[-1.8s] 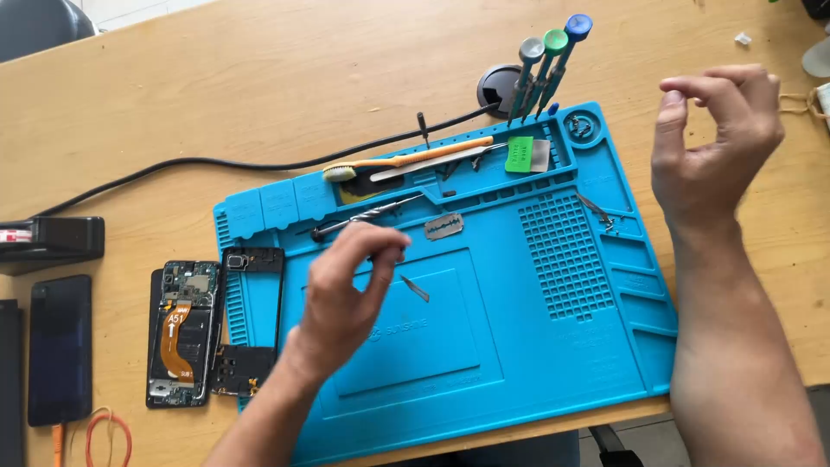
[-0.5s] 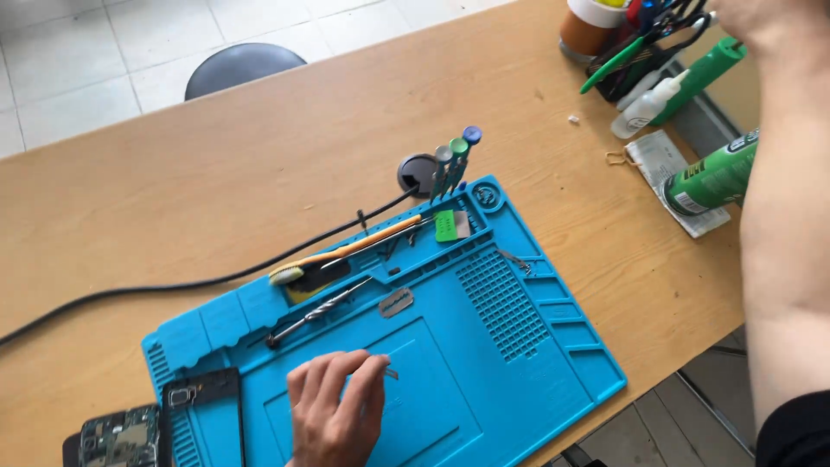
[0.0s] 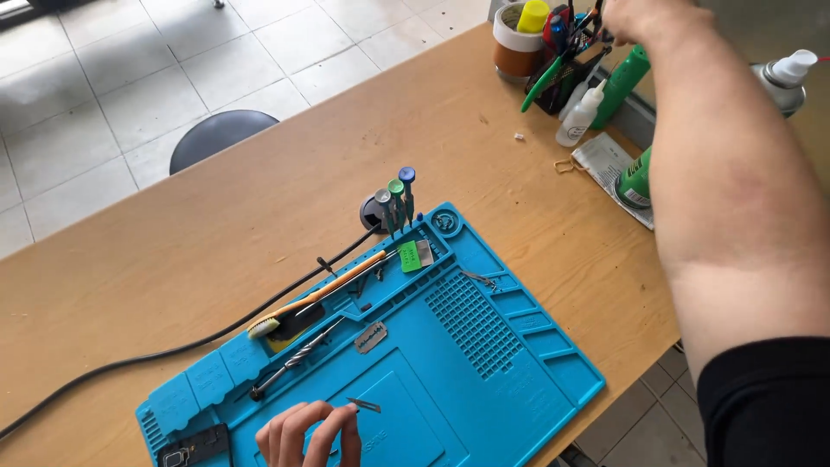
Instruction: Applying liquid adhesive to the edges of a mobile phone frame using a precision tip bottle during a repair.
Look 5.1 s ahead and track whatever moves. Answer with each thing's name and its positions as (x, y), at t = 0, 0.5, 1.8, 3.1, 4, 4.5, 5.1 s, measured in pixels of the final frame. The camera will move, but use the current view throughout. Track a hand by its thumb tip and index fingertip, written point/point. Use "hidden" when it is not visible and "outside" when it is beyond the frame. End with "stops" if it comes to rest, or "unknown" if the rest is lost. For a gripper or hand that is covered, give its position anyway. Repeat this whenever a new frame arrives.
black-handled scissors: hidden hidden (317, 429) (322, 425) (315, 426) (317, 418) (370, 347)
thin black strip: hidden hidden outside outside outside outside (191, 465)
left hand: (358, 416)/(348, 402) (317, 407)/(315, 403) (233, 458)/(239, 458) (227, 460)/(230, 461) (230, 449)/(228, 461) (222, 451)/(224, 459) (194, 458)/(209, 457)

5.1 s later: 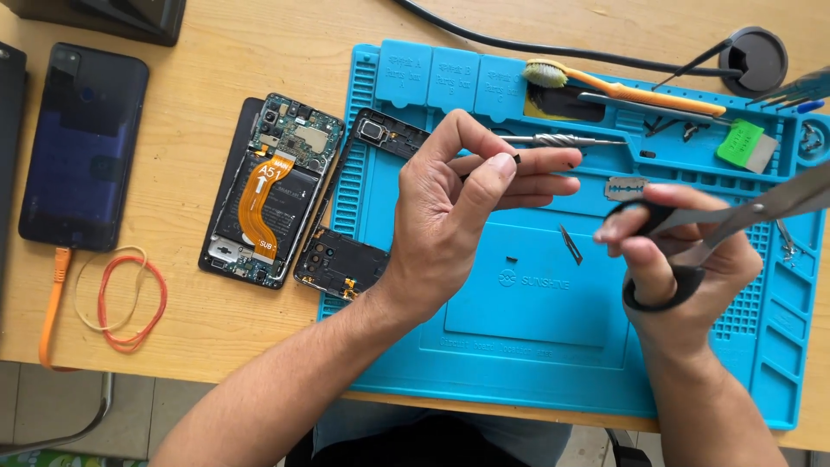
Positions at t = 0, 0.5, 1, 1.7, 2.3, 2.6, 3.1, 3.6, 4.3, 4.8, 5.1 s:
black-handled scissors: (742, 217) (762, 217) (755, 232) (752, 224) (723, 233) (700, 251) (736, 239) (743, 218) (687, 308) (678, 225) (691, 243)
thin black strip: (493, 166) (551, 242) hidden hidden hidden hidden hidden hidden hidden hidden hidden
left hand: (516, 162)/(511, 175) (593, 248)/(584, 249) (595, 262)/(592, 265) (586, 256)/(619, 236) (596, 249)/(594, 255) (590, 250)/(585, 253) (607, 268)/(589, 263) (598, 252)/(597, 249) (588, 244)/(583, 254) (583, 226)/(560, 250) (582, 228)/(576, 236)
right hand: (635, 245)/(649, 192) (627, 224)/(668, 192) (625, 221)/(671, 191) (613, 242)/(652, 199) (594, 266)/(625, 213) (583, 260)/(621, 218) (601, 274)/(639, 233) (608, 259)/(644, 223) (584, 262)/(633, 251) (584, 244)/(616, 217) (592, 239)/(634, 210)

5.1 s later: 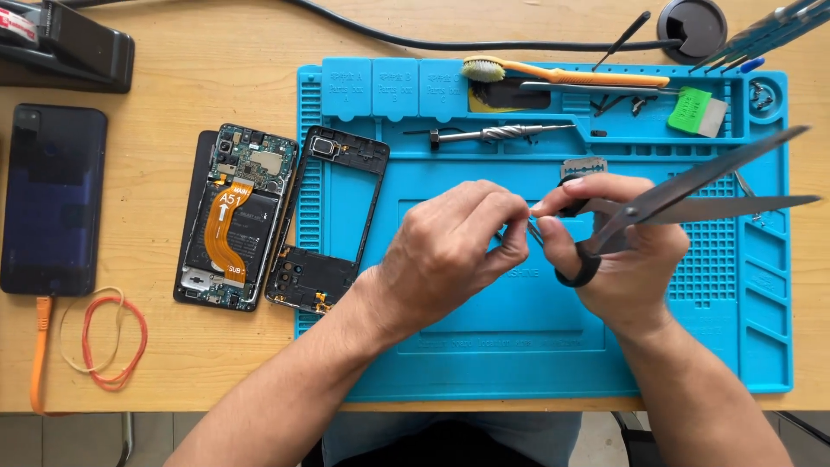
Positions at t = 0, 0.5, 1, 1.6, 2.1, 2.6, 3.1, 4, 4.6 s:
black-handled scissors: (633, 213) (637, 224) (696, 212) (661, 224) (616, 247) (661, 193) (680, 162) (666, 133) (709, 120)
left hand: (522, 211)/(517, 221) (537, 223)/(538, 219) (548, 243)/(568, 205) (542, 232)/(548, 222) (528, 222)/(524, 234) (466, 236)/(475, 255) (467, 259)/(470, 278) (450, 268)/(486, 249) (626, 191)/(641, 188)
right hand: (541, 221)/(576, 188) (549, 220)/(582, 190) (572, 213)/(617, 186) (551, 230)/(590, 197) (537, 241)/(568, 212) (573, 188)/(607, 163) (590, 171)/(625, 142) (582, 176)/(613, 113) (633, 201)/(672, 99)

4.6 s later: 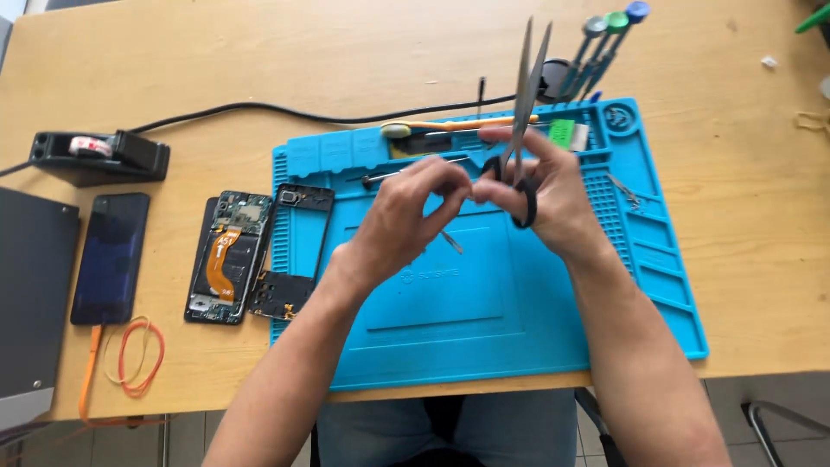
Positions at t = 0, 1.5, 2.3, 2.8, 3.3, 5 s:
black-handled scissors: (517, 136) (691, 147) stops
left hand: (471, 191)/(477, 187) (466, 159)/(473, 152) unknown
right hand: (471, 196)/(485, 127) (725, 184)/(721, 172) (724, 192)/(747, 159) (706, 216)/(741, 183) (728, 202)/(759, 174) (776, 42)/(814, 37)

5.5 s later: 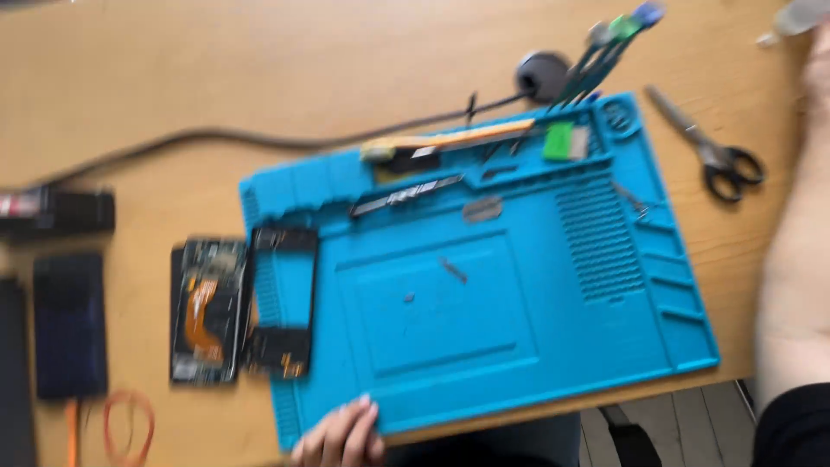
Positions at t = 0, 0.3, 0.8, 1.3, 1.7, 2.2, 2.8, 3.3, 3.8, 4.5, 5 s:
small white glue bottle with precision tip: (796, 79) (709, 138) (551, 246) (512, 257) (516, 256) (501, 243) (494, 231) (566, 236) (560, 257) (549, 291) (504, 343)
tiny black snippet: (409, 297) (409, 297) (390, 320) (369, 346) (350, 368) (381, 403) (365, 454) hidden hidden hidden hidden
left hand: (371, 429)/(374, 404) (374, 390)/(375, 380) (405, 278)/(410, 287) (328, 371)/(335, 366) (346, 369)/(347, 369) (371, 407)/(376, 400) (357, 462)/(361, 454) outside outside (416, 308)/(419, 305) (429, 332)/(428, 327)

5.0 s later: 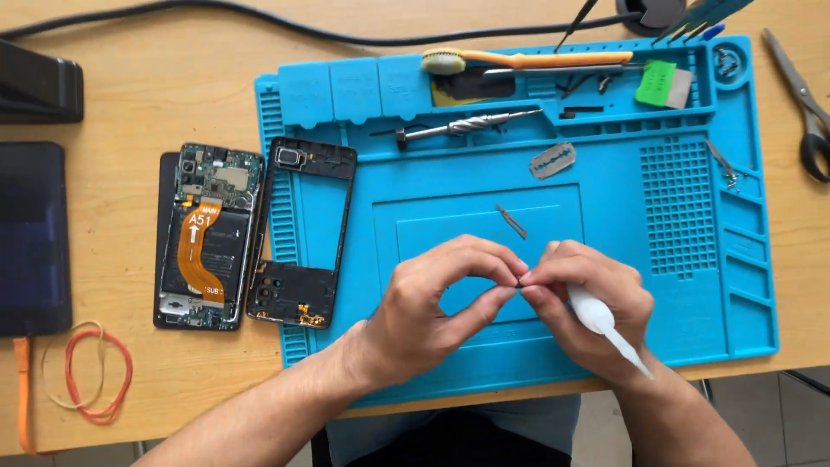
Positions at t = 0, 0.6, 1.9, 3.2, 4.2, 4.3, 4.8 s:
small white glue bottle with precision tip: (597, 315) (592, 309) (559, 234) (551, 255) (505, 250) (496, 254) (479, 264)
left hand: (513, 294)/(514, 287) (513, 295)/(509, 290) (473, 247)/(472, 247) (475, 252)/(478, 251) (497, 297)/(500, 282) (491, 293)/(496, 277) (480, 298)/(474, 297)
right hand: (524, 293)/(528, 282) (535, 293)/(535, 284) (529, 232)/(526, 216) (494, 235)/(493, 242) (486, 266)/(462, 258) (483, 276)/(446, 240) (613, 191)/(560, 117)

